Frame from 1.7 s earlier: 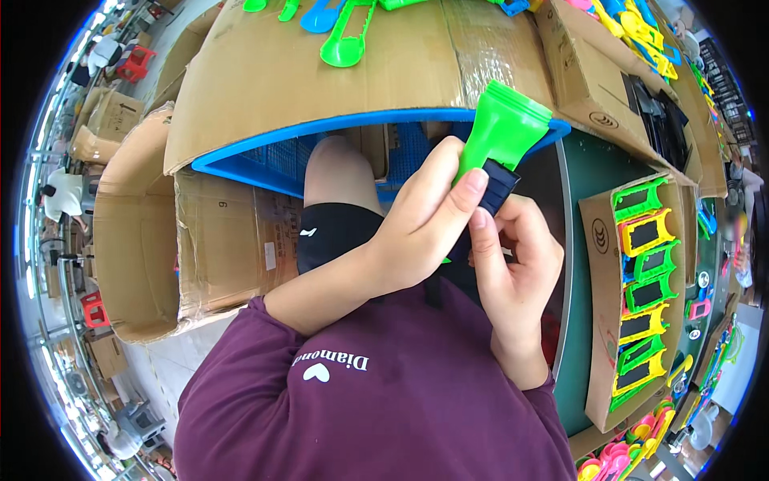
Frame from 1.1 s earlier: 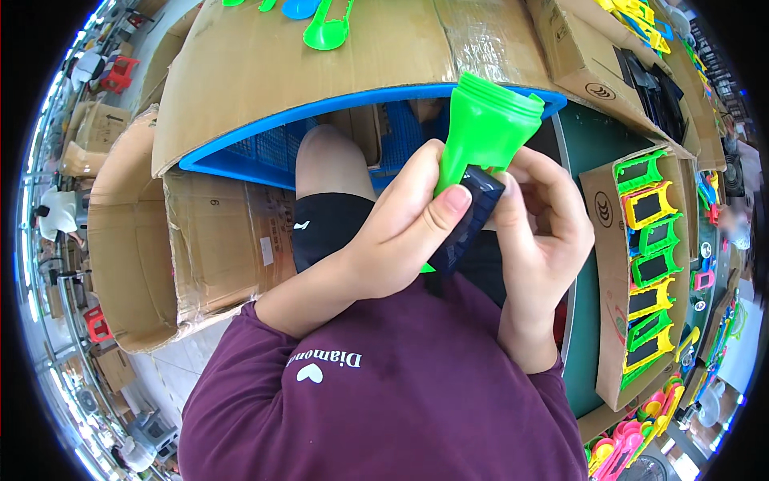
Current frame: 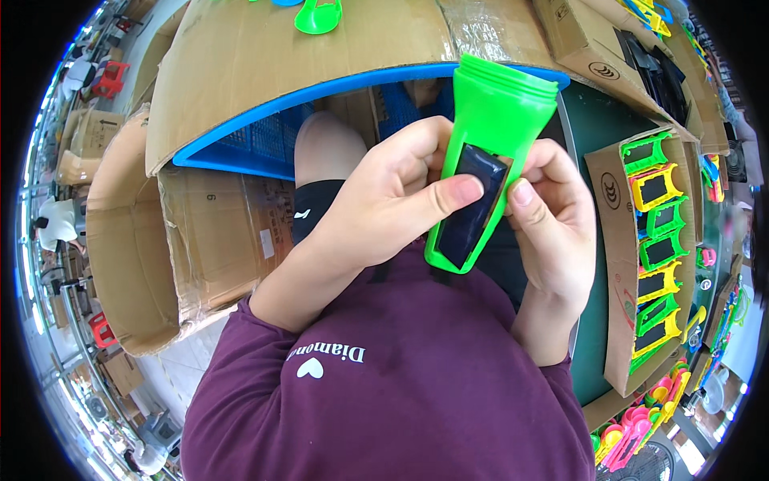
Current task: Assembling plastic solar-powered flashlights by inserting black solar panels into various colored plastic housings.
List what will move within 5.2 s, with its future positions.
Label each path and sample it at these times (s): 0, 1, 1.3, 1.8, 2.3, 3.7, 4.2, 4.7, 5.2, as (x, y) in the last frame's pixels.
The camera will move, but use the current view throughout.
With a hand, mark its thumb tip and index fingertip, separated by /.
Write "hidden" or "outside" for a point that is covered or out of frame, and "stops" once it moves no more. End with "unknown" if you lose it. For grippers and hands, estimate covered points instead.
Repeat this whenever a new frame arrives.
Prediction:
green plastic flashlight housing: (488, 166) (490, 159) (499, 159) (510, 154) (496, 143) (494, 123) (490, 119) (447, 133) (457, 109)
black solar panel: (471, 204) (481, 192) (480, 196) (497, 193) (491, 156) (488, 145) (485, 147) (469, 177) (484, 166)
left hand: (482, 182)/(485, 153) (492, 161)/(500, 137) (489, 166)/(496, 138) (512, 164)/(514, 146) (499, 202)/(500, 176) (493, 129)/(499, 102) (498, 144)/(503, 127) (514, 140)/(524, 150) (541, 124)/(545, 148)
right hand: (514, 185)/(513, 166) (517, 163)/(510, 149) (526, 183)/(527, 163) (535, 165)/(538, 148) (514, 168)/(505, 161) (465, 183)/(463, 151) (472, 184)/(482, 149) (455, 222)/(460, 213) (473, 214)/(471, 203)

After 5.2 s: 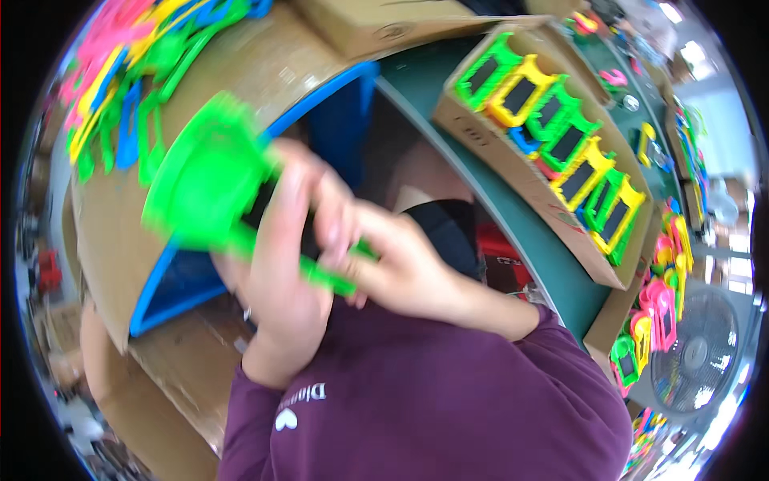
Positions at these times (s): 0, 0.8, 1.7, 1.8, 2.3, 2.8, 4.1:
green plastic flashlight housing: (244, 202) (353, 177) (342, 177) (291, 191) (313, 169) (316, 175) (296, 182)
black solar panel: (294, 226) (347, 199) (336, 193) (336, 194) (337, 198) (340, 208) (342, 201)
left hand: (287, 175)/(313, 184) (348, 209)/(339, 182) (325, 196)/(329, 181) (280, 192)/(295, 180) (296, 183)/(317, 174) (308, 192)/(320, 175) (284, 185)/(307, 188)
right hand: (328, 258)/(326, 247) (357, 212)/(344, 237) (359, 216)/(360, 209) (354, 237)/(361, 230) (348, 221)/(359, 217) (355, 232)/(364, 225) (350, 226)/(359, 221)

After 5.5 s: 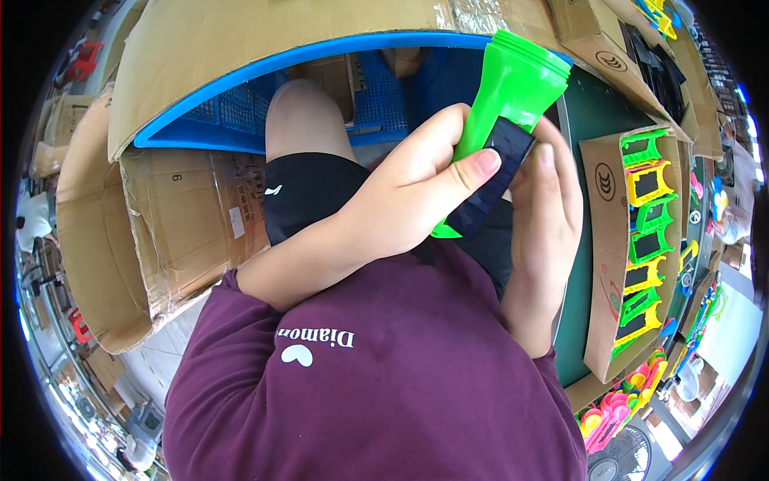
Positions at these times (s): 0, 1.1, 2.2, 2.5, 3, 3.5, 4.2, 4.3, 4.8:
green plastic flashlight housing: (505, 126) (521, 134) (506, 104) (487, 101) (481, 92) (461, 122) (487, 157) (457, 154) (427, 119)
black solar panel: (490, 178) (508, 146) (494, 120) (478, 122) (481, 122) (461, 149) (434, 143) (431, 142) (417, 139)
left hand: (494, 148)/(511, 123) (498, 203)/(501, 156) (486, 105)/(466, 62) (505, 105)/(517, 96) (518, 109)/(524, 87) (525, 132)/(514, 131) (469, 192)/(509, 140) (460, 193)/(485, 156) (425, 133)/(432, 111)
right hand: (546, 145)/(530, 110) (559, 139)/(543, 120) (461, 170)/(459, 136) (453, 164)/(457, 136) (463, 166)/(473, 157) (449, 183)/(444, 175) (486, 185)/(445, 216) (467, 180)/(433, 216) (457, 154)/(453, 137)

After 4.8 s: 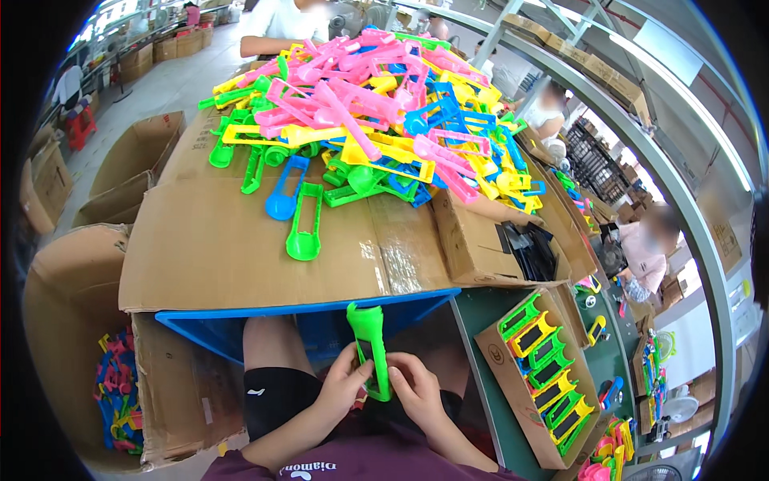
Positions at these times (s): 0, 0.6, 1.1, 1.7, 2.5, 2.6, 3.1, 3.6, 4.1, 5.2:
green plastic flashlight housing: (371, 351) (377, 341) (400, 347) (407, 352) (409, 358) (407, 359) (403, 360) (392, 344) (394, 343) (393, 349)
black solar panel: (367, 364) (402, 366) (404, 367) (405, 376) (401, 376) (400, 377) (398, 374) (393, 355) (394, 351) (396, 357)
left hand: (371, 361)/(373, 345) (377, 349)/(382, 343) (394, 360)/(394, 366) (398, 369)/(406, 362) (402, 376)/(401, 367) (401, 376)/(399, 367) (399, 369)/(403, 364) (393, 351)/(395, 348) (400, 375)/(396, 363) (398, 339)/(401, 325)
right hand: (393, 370)/(388, 360) (408, 368)/(408, 361) (397, 377)/(403, 369) (409, 379)/(420, 357) (408, 372)/(421, 359) (407, 371)/(419, 358) (403, 364)/(416, 356) (402, 376)/(396, 360) (401, 375)/(404, 367) (409, 363)/(395, 357)

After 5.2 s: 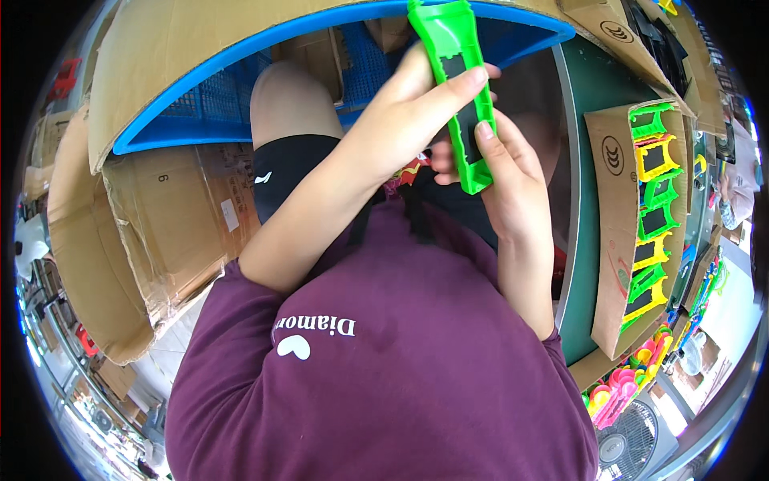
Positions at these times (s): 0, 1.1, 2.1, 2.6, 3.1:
green plastic flashlight housing: (459, 94) (653, 261) hidden hidden hidden
black solar panel: (464, 108) (648, 261) hidden hidden hidden
green plastic flashlight housing: hidden outside outside (358, 4) (406, 186)
black solar panel: hidden hidden (645, 24) (701, 100) (581, 156)
left hand: (470, 74)/(477, 57) (545, 162)/(559, 147) outside (332, 17)/outside (407, 188)/(413, 191)
right hand: (486, 124)/(463, 109) (651, 268)/(655, 274) (642, 33)/(647, 37) (698, 134)/(727, 148) (588, 176)/(613, 190)

